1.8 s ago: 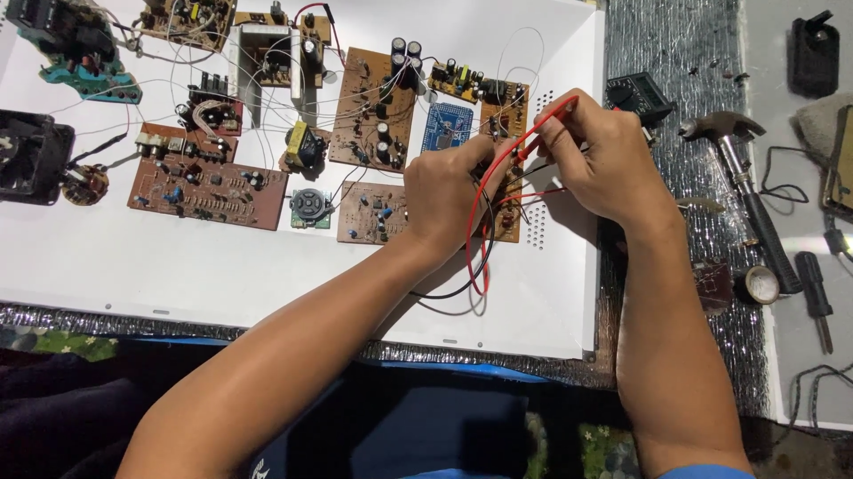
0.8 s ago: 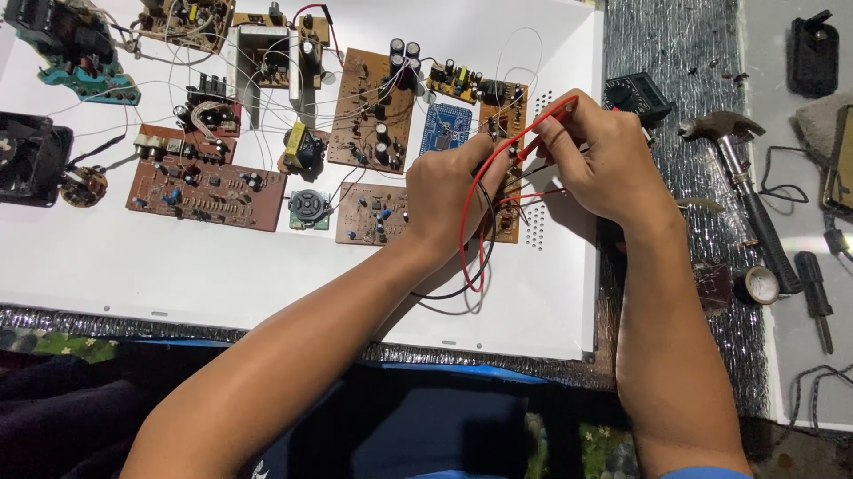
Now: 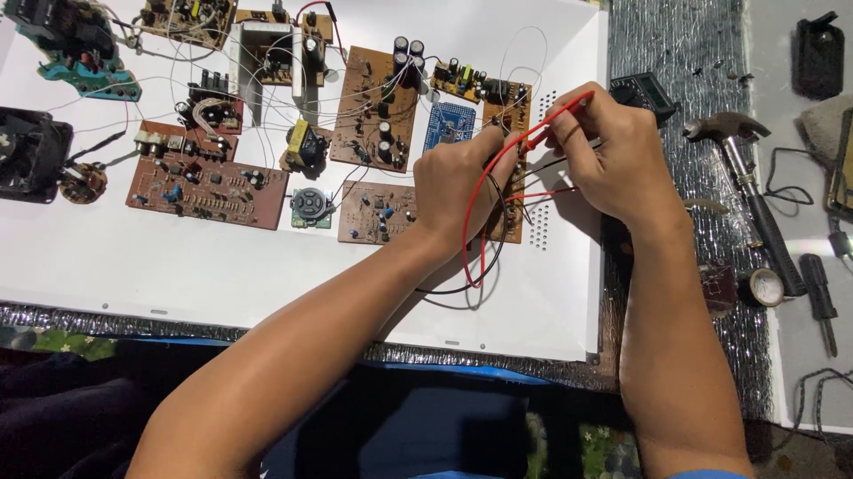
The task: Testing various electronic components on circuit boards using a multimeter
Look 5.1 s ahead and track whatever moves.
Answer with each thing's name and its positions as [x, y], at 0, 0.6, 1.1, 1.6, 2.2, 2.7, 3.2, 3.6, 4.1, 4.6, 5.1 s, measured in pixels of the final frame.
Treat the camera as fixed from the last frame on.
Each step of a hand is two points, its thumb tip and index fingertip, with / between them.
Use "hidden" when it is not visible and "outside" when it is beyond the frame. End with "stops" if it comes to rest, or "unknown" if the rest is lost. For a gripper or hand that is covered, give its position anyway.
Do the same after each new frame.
black multimeter probe: [490, 162] [485, 159] [473, 139] [497, 137] [478, 129] [475, 132] stops
left hand: [518, 142]/[490, 165] [520, 145]/[490, 160] [506, 106]/[477, 137] [520, 109]/[499, 127] [495, 103]/[477, 132] [489, 105]/[475, 134] [488, 104]/[473, 133] [486, 104]/[475, 133] [480, 104]/[473, 131] stops

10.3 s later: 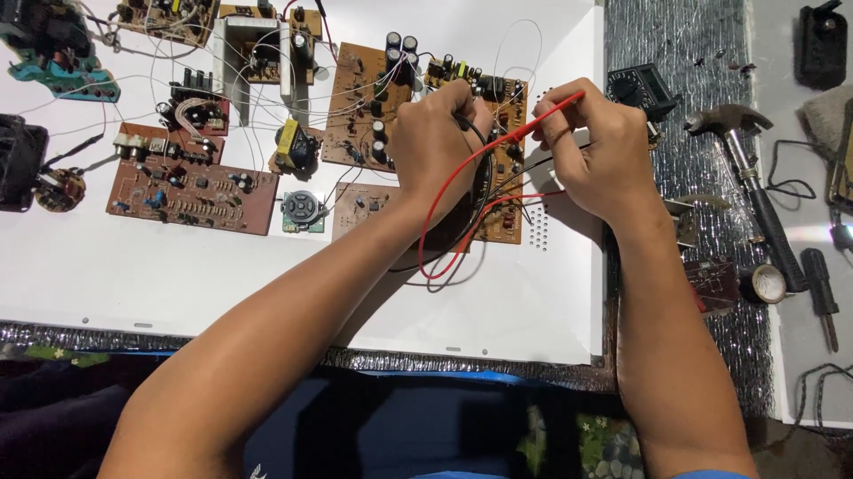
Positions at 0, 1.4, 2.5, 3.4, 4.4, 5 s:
black multimeter probe: [467, 124] [481, 137] [458, 109] [450, 97] [457, 70] [458, 68]
left hand: [474, 100]/[470, 130] [495, 102]/[484, 123] [478, 63]/[463, 100] [465, 77]/[451, 109] [460, 85]/[448, 89] [462, 85]/[448, 87]

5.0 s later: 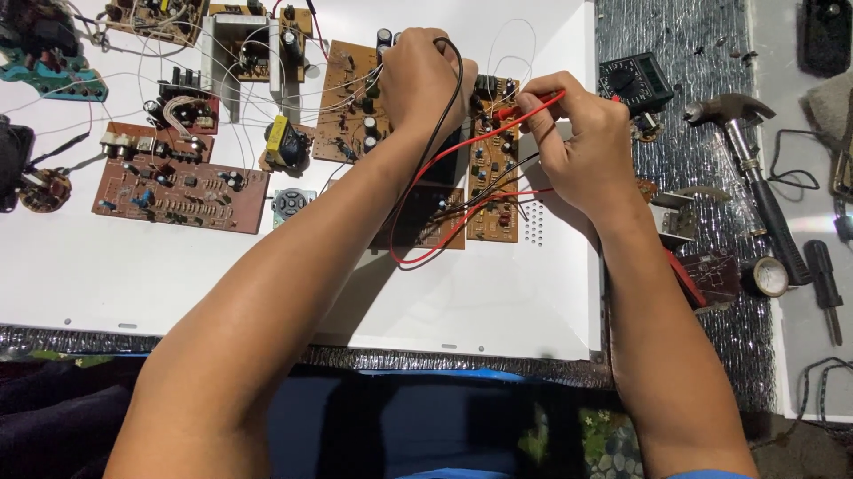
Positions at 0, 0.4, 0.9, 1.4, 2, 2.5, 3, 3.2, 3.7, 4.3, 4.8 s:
red multimeter probe: [525, 108] [526, 106] [532, 108] [537, 101] [522, 116] [506, 123] [499, 132] [499, 133] [506, 125] stops
black multimeter probe: [450, 59] [440, 50] [431, 68] [436, 71] [442, 82] stops
left hand: [455, 76]/[441, 78] [451, 67]/[444, 77] [449, 82]/[435, 97] [451, 90]/[435, 97] [452, 85]/[432, 97] [450, 87]/[429, 95] [443, 91]/[436, 98] [444, 92]/[440, 100] [452, 91]/[431, 97] stops
right hand: [526, 98]/[526, 99] [531, 96]/[530, 101] [529, 98]/[527, 107] [540, 93]/[535, 102] [519, 106]/[520, 110] [505, 121]/[504, 109] [493, 133]/[497, 122] [495, 136]/[497, 121] [503, 122]/[498, 111] [514, 113]/[510, 109] [509, 117]/[507, 109]

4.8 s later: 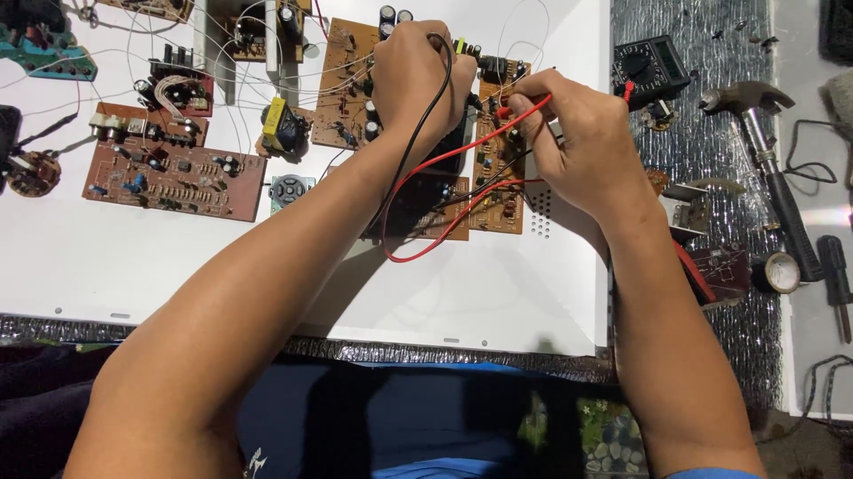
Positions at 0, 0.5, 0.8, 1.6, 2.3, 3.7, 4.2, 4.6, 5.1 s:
left hand: [457, 72]/[433, 76] [464, 78]/[434, 84] [459, 76]/[441, 87] [458, 70]/[442, 86] [460, 71]/[444, 84] [466, 71]/[442, 88] [457, 79]/[443, 89] [439, 90]/[442, 87] [450, 72]/[439, 86]

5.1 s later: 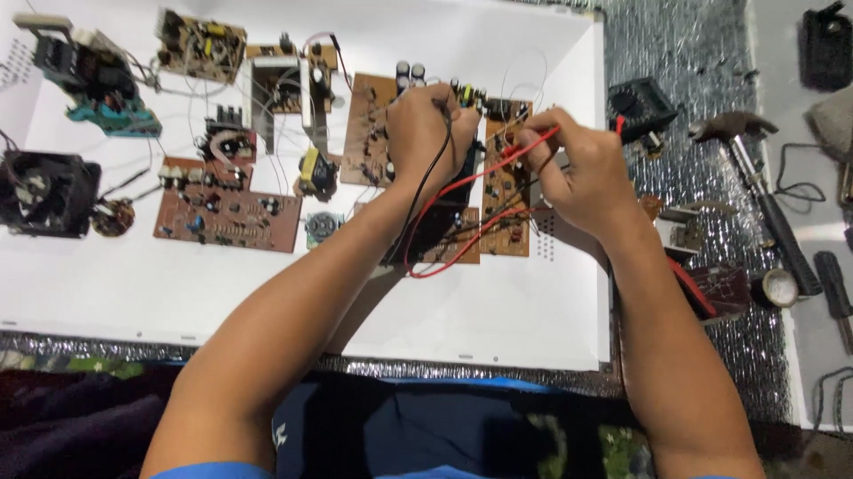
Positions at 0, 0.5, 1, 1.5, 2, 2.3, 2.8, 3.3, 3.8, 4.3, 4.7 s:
left hand: [455, 121]/[446, 133] [457, 137]/[453, 148] stops
right hand: [522, 138]/[521, 142] [531, 139]/[526, 146] [530, 143]/[522, 146] [533, 141]/[526, 146] [541, 137]/[534, 146] [539, 138]/[531, 147] [534, 139]/[528, 148] [534, 140]/[528, 148] [528, 148]/[526, 149] stops

